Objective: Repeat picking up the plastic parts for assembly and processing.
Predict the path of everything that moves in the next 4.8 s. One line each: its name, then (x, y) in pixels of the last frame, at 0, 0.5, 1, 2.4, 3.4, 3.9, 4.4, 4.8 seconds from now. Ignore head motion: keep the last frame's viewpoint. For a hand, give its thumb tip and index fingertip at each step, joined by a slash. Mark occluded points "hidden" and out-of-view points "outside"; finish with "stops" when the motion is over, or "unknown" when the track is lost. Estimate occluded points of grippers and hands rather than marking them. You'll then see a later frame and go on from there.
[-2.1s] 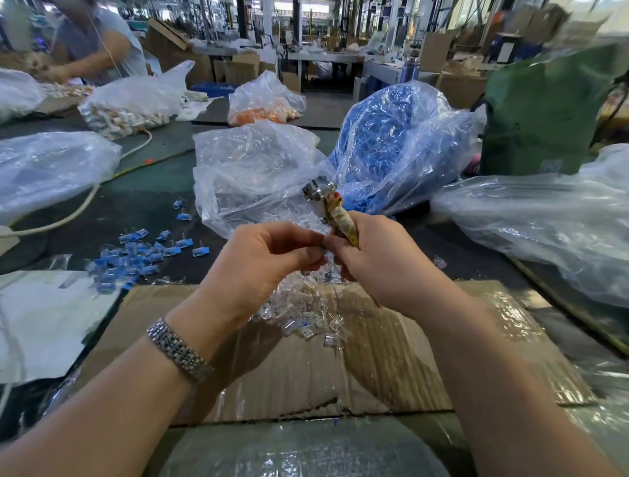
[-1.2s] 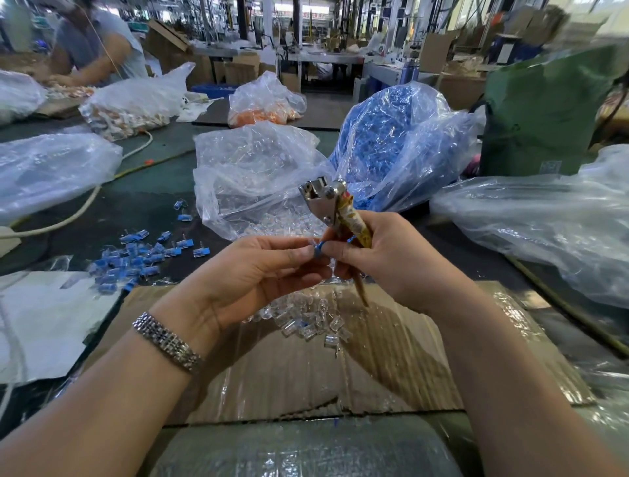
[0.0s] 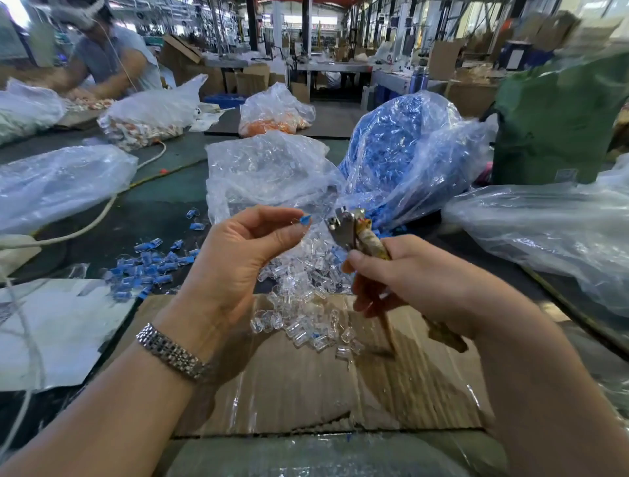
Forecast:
pliers with taped handle: (370, 242) (348, 260) (339, 256) (352, 239) (360, 314) stops
blue and clear plastic piece: (304, 220) (309, 230) (304, 238) (320, 257) hidden hidden hidden hidden
clear plastic shell: hidden hidden hidden hidden hidden (291, 257) (310, 250) (314, 263)
small blue plastic insert: hidden hidden hidden hidden hidden hidden (326, 247) (320, 262)
left hand: (301, 234)/(302, 214) (309, 240)/(311, 223) (302, 246)/(305, 230) (308, 269)/(318, 259) (268, 271)/(263, 270) (294, 260)/(289, 253) (310, 261)/(317, 246) (316, 271)/(325, 254)
right hand: (347, 254)/(351, 278) (320, 266)/(341, 293) (304, 255)/(335, 304) (321, 258)/(340, 264) (376, 252)/(378, 255) (380, 275)/(382, 269) (332, 254)/(332, 248) (329, 259)/(318, 255)

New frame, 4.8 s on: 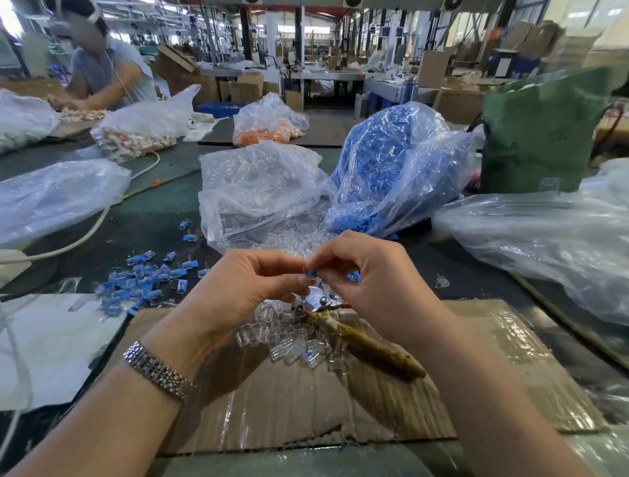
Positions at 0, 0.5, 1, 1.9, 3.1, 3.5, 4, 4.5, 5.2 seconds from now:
pliers with taped handle: (352, 332) (352, 332) (333, 320) (339, 264) (350, 289) (334, 311) (353, 328) stops
clear plastic shell: (306, 275) (306, 273) (280, 247) (282, 235) hidden hidden hidden hidden hidden
small blue plastic insert: (312, 274) (311, 272) (289, 248) (288, 230) hidden hidden hidden hidden hidden
clear plastic shell: hidden hidden hidden hidden hidden hidden (271, 301) (265, 273) (290, 261)
left hand: (307, 284)/(316, 267) (302, 281)/(314, 267) (281, 258)/(290, 247) (285, 246)/(290, 229) (186, 263)/(198, 253) (263, 309)/(264, 298) (276, 302)/(266, 302) (262, 279)/(272, 271) (284, 266)/(298, 258)
right hand: (320, 272)/(309, 268) (314, 271)/(309, 261) (338, 343)/(341, 306) (329, 281)/(329, 300) (356, 310)/(358, 296) (331, 327)/(334, 301) (400, 268)/(389, 256) (386, 256)/(382, 253) (313, 255)/(298, 247)

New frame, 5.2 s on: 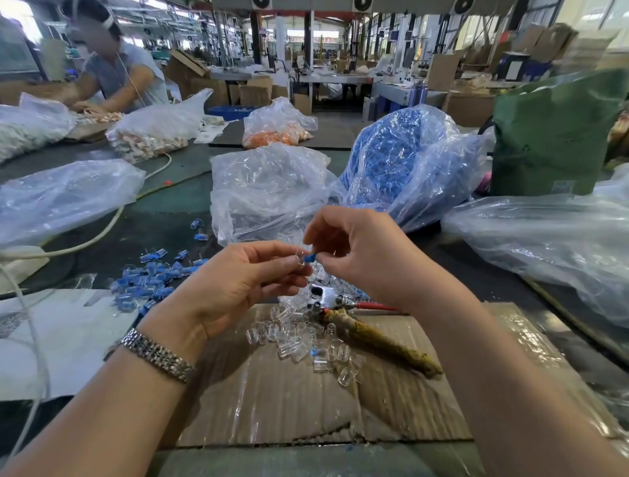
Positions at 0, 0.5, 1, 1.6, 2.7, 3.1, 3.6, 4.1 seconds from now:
pliers with taped handle: (360, 327) (360, 327) (347, 311) (347, 266) (358, 302) (351, 315) (369, 329) (369, 329)
clear plastic shell: (301, 260) (307, 265) (281, 242) (296, 237) hidden hidden hidden hidden
small blue plastic insert: (310, 258) (313, 263) (290, 239) (302, 232) hidden hidden hidden hidden
left hand: (295, 264)/(308, 257) (301, 272)/(312, 258) (280, 249)/(289, 241) (297, 244)/(304, 230) (198, 253)/(210, 242) (269, 276)/(268, 270) (273, 274)/(271, 271) (268, 276)/(267, 268)
right hand: (323, 254)/(309, 246) (316, 265)/(311, 247) (354, 326)/(358, 309) (330, 282)/(341, 302) (355, 319)/(374, 305) (345, 334)/(359, 309) (393, 258)/(397, 264) (386, 280)/(389, 281)

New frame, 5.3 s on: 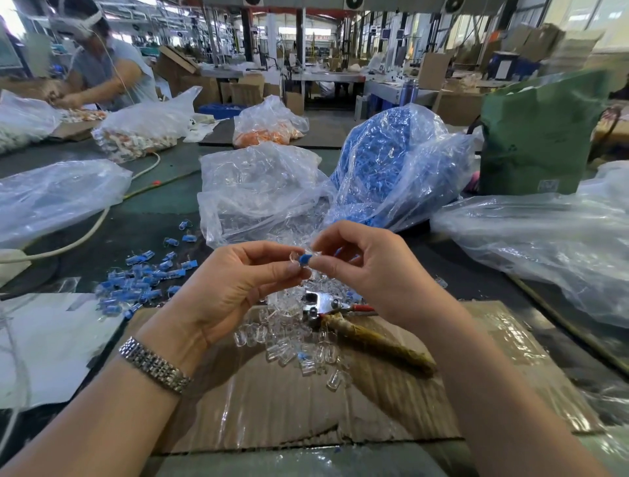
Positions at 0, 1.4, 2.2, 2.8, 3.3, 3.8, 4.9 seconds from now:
pliers with taped handle: (356, 330) (342, 274) (340, 314) (358, 333) stops
clear plastic shell: hidden hidden hidden hidden hidden (280, 266) (299, 263)
left hand: (291, 274)/(301, 257) (299, 260)/(302, 243) (209, 271)/(217, 260) (276, 295)/(265, 290) (255, 282)/(254, 280) (280, 277)/(281, 260) (297, 280)/(307, 265)
right hand: (308, 263)/(315, 256) (322, 286)/(340, 306) (341, 330)/(350, 313) (326, 316)/(346, 307) (381, 276)/(371, 271) (391, 282)/(372, 279) (313, 264)/(317, 259)

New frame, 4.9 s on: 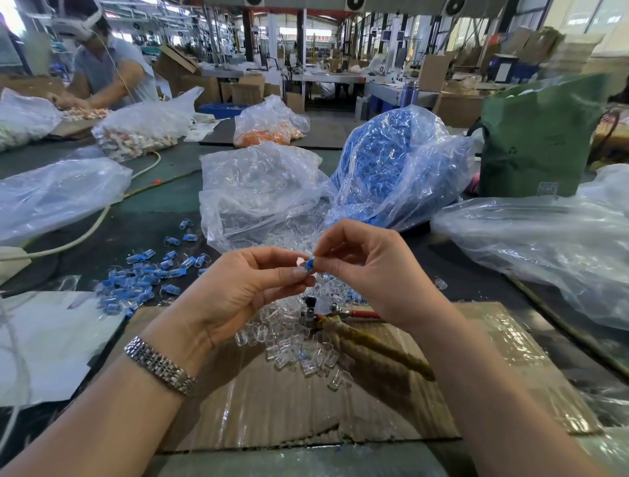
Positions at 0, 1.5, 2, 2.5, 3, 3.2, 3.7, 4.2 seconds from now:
pliers with taped handle: (355, 332) (340, 270) (335, 269) (339, 310) (358, 330) stops
clear plastic shell: (301, 263) (296, 247) (294, 252) hidden hidden hidden hidden hidden
small blue plastic insert: (310, 264) (299, 241) (298, 247) hidden hidden hidden hidden hidden
clear plastic shell: hidden hidden hidden hidden (266, 282) (262, 268) (274, 267) (298, 265)
left hand: (298, 280)/(308, 264) (298, 254)/(299, 239) (295, 256)/(298, 243) (257, 291)/(268, 282) (264, 280)/(257, 278) (261, 272)/(261, 263) (277, 272)/(272, 265) (298, 280)/(306, 268)
right hand: (314, 264)/(319, 259) (322, 284)/(337, 305) (311, 275)/(336, 304) (336, 327)/(356, 310) (361, 272)/(370, 274) (394, 279)/(386, 276) (362, 300)/(375, 297) (365, 271)/(365, 265)

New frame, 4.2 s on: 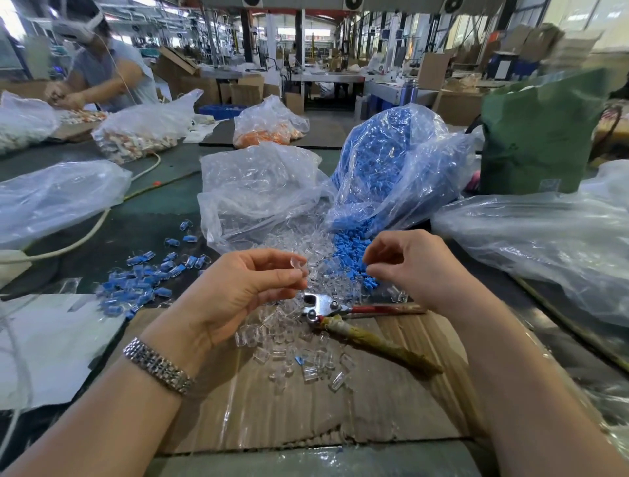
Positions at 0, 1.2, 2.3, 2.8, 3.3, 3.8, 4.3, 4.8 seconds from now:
pliers with taped handle: (359, 329) (339, 321) (346, 273) (349, 282) (338, 320) (365, 330) stops
clear plastic shell: (298, 265) (290, 256) (302, 251) hidden hidden hidden hidden hidden
clear plastic shell: hidden hidden hidden hidden hidden hidden (273, 264) (303, 266)
left hand: (298, 280)/(305, 268) (293, 267)/(299, 255) (303, 258)/(307, 243) (264, 253)/(263, 236) (258, 288)/(258, 280) (266, 281)/(254, 276) (277, 276)/(276, 259) (294, 274)/(301, 264)
right hand: (366, 270)/(365, 265) (347, 340)/(349, 312) (325, 283)/(339, 306) (324, 296)/(365, 306) (329, 339)/(350, 311) (387, 275)/(391, 272) (368, 283)/(366, 275) (336, 253)/(338, 248)

